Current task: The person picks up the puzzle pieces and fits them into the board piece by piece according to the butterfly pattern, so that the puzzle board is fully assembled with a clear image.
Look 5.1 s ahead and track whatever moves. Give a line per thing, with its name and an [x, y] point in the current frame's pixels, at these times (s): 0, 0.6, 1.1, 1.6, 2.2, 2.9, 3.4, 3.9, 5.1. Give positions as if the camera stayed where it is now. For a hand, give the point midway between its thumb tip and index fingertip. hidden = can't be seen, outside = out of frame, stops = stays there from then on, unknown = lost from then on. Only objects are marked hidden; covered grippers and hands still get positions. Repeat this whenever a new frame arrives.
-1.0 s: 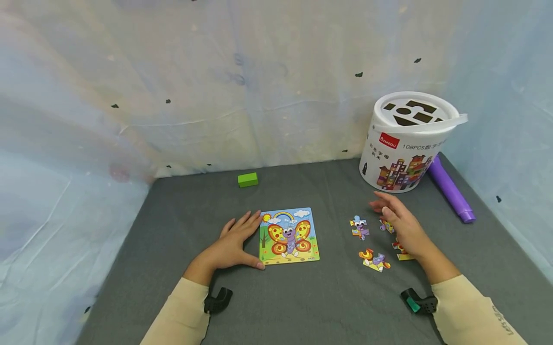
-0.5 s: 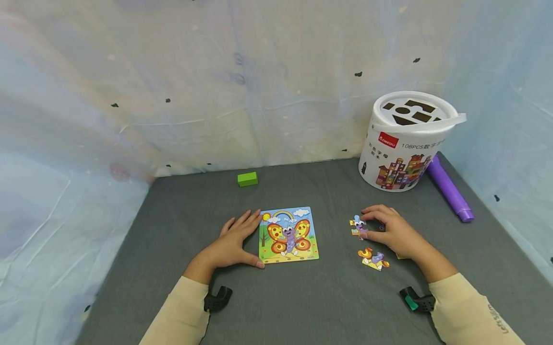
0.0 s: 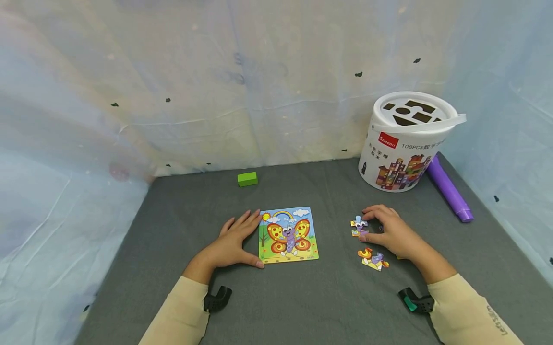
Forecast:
purple butterfly-face puzzle piece: [359, 227] [353, 229] [333, 238] [304, 246] [289, 235] [287, 232] hidden hidden [288, 233]
right hand: [358, 229] [353, 224] [332, 233] [301, 239] [288, 227] [281, 234] [279, 251] [278, 250] [327, 218]

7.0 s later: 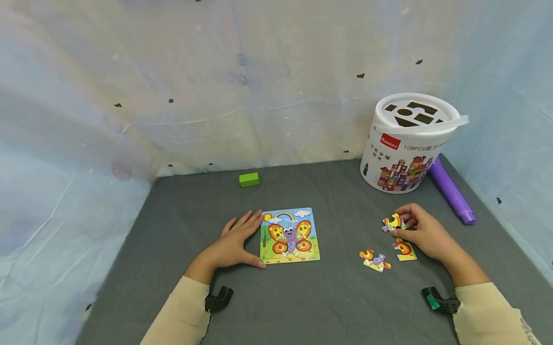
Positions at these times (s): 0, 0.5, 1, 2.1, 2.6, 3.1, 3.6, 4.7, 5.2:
yellow spotted-wing puzzle piece: [394, 223] [388, 218] [352, 228] [304, 230] stops
right hand: [391, 221] [389, 214] [355, 224] [304, 227] [299, 238] [295, 249] [315, 232] [365, 245] [367, 263]

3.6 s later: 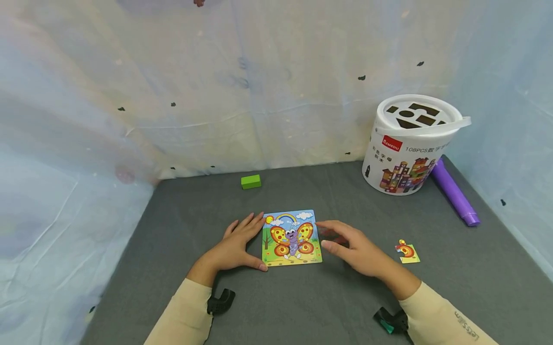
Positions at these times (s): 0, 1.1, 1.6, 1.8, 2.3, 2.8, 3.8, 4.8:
purple and orange butterfly-tail puzzle piece: [379, 261] [379, 261] [376, 264] [374, 257] [350, 256] [328, 249] [297, 248] hidden
right hand: [317, 234] [367, 248] [369, 265] [364, 260] [339, 257] [323, 249] [294, 246] [281, 272]

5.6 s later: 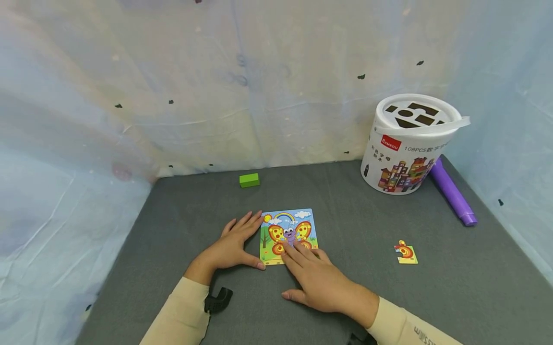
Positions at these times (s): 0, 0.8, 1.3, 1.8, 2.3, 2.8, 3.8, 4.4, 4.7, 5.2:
orange-wing green corner puzzle piece: [405, 252] [405, 252] [405, 252] [405, 252] [404, 259] [405, 259] [354, 256] [325, 246] [307, 246] [305, 245]
right hand: [277, 275] [345, 241] [404, 230] [411, 252] [407, 261] [400, 260] [351, 252] [325, 241] [309, 240] [307, 241]

